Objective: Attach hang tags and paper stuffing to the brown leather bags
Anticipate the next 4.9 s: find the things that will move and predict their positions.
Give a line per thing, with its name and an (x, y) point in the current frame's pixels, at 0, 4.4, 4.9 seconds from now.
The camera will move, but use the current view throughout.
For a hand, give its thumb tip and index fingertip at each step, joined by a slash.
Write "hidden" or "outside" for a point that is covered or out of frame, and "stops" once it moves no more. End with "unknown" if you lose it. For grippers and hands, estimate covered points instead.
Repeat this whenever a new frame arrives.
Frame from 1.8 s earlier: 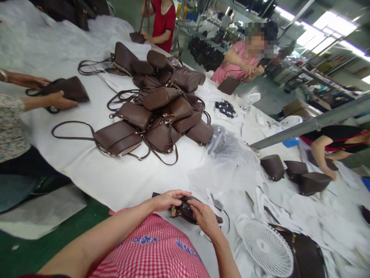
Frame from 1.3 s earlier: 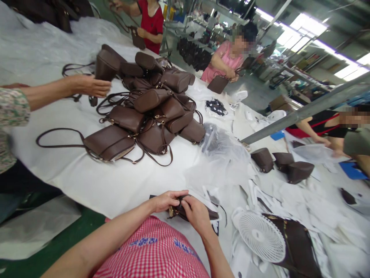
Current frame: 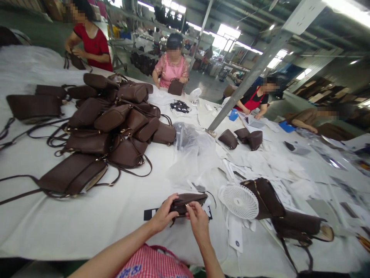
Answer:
brown leather crossbody bag: (186, 204) (172, 210) (162, 211)
left hand: (175, 215)/(179, 198) (144, 239)/(144, 237) (130, 139)/(131, 139)
right hand: (188, 205)/(188, 207) (182, 219)/(177, 221) unknown

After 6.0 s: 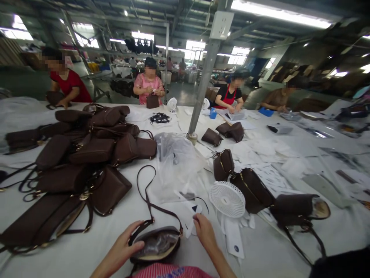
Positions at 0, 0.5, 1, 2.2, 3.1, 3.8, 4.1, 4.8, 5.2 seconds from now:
brown leather crossbody bag: (155, 246) (156, 242) (154, 243) (150, 251) (149, 246) (148, 246) (150, 246) (151, 244) (152, 242)
black hang tag: (194, 216) (196, 214) (195, 203) (178, 263) hidden hidden hidden hidden hidden
left hand: (142, 242)/(144, 224) (139, 238)/(140, 222) (176, 235)/(178, 208) (130, 264)/(137, 235) (134, 238)/(136, 231) (133, 239)/(135, 232) (133, 240)/(136, 233) (135, 239)/(140, 226) (136, 237)/(140, 221)
right hand: (197, 221)/(192, 220) (204, 220)/(203, 210) (198, 213)/(200, 211) (168, 244)/(173, 254) (141, 233)/(145, 238) (136, 230)/(140, 233) (139, 230)/(142, 233) (140, 229)/(142, 232) (140, 227)/(141, 229)

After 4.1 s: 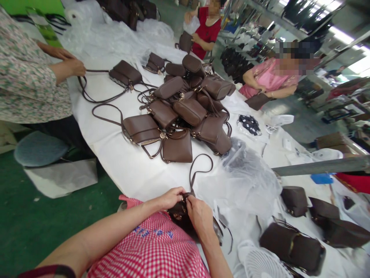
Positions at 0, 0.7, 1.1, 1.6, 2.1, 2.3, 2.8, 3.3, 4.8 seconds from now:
brown leather crossbody bag: (191, 221) (190, 220) (191, 219) (194, 218) (193, 219) (194, 219) (196, 221) (198, 224) (200, 224)
left hand: (181, 201)/(185, 199) (181, 201)/(189, 197) (182, 200)/(190, 194) (183, 200)/(189, 195) (183, 200)/(190, 197) (182, 200)/(190, 197) (190, 194)/(190, 198) (188, 200)/(193, 197) (192, 194)/(191, 197)
right hand: (189, 200)/(188, 203) (188, 200)/(186, 201) (190, 199)/(187, 199) (191, 197)/(189, 198) (193, 198)/(190, 198) (193, 198)/(190, 197) (194, 198)/(193, 196) (193, 196)/(192, 193) (198, 195)/(197, 195)

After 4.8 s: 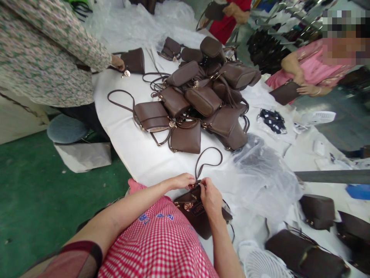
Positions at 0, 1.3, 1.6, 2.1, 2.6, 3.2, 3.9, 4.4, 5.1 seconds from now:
brown leather crossbody bag: (201, 212) (200, 213) (201, 212) (200, 212) (201, 211) (204, 208) (209, 209) stops
left hand: (196, 183)/(195, 186) (197, 184)/(195, 186) (195, 185)/(195, 186) (191, 187)/(196, 189) (191, 187)/(199, 187) (207, 179)/(213, 182) (211, 180)/(210, 184) (209, 180)/(204, 182) (207, 181)/(203, 182)
right hand: (202, 185)/(201, 185) (201, 185)/(200, 186) (199, 185)/(198, 186) (199, 186)/(197, 186) (199, 186)/(197, 186) (203, 185)/(201, 185) (207, 182)/(205, 184) stops

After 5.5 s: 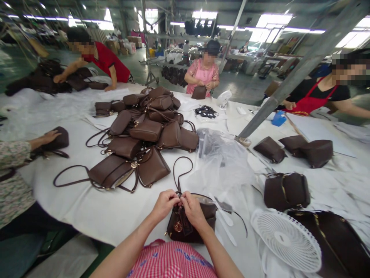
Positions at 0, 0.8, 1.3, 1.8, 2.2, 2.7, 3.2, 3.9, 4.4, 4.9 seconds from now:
brown leather crossbody bag: (191, 220) (190, 220) (190, 220) (187, 221) (180, 223) (179, 225) (179, 222) (183, 220) (165, 221) (175, 229)
black hang tag: (186, 222) (186, 225) (189, 212) (171, 189) (181, 190) (190, 188) (173, 197) (148, 195) (150, 225) (148, 231)
left hand: (178, 200)/(178, 205) (178, 201)/(177, 206) (173, 196)/(172, 198) (173, 196)/(171, 200) (167, 194)/(166, 198) (168, 196)/(167, 201) (162, 189)/(167, 187) (140, 195)/(145, 194) (172, 210)/(168, 212) (166, 212)/(162, 215)
right hand: (182, 197)/(181, 202) (180, 199)/(179, 202) (184, 200)/(183, 197) (178, 197)/(178, 198) (180, 195)/(185, 193) (187, 190)/(190, 191) (175, 196)/(176, 201) (184, 207)/(180, 195) (177, 222)/(174, 212) (189, 216)/(187, 214)

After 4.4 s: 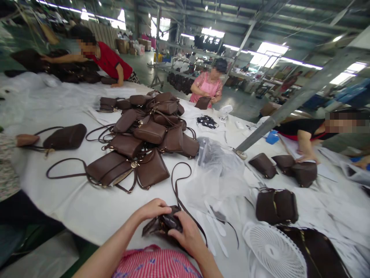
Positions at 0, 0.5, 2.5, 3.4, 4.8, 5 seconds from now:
brown leather crossbody bag: (164, 225) (175, 234) (167, 233) (175, 222) (181, 221) (183, 221)
black hang tag: (149, 227) (148, 233) (148, 243) (148, 225) hidden hidden
left hand: (173, 214)/(168, 216) (168, 216)/(163, 218) (164, 173)/(162, 180) (172, 178)/(171, 184) unknown
right hand: (177, 227)/(174, 217) (190, 221)/(188, 219) unknown

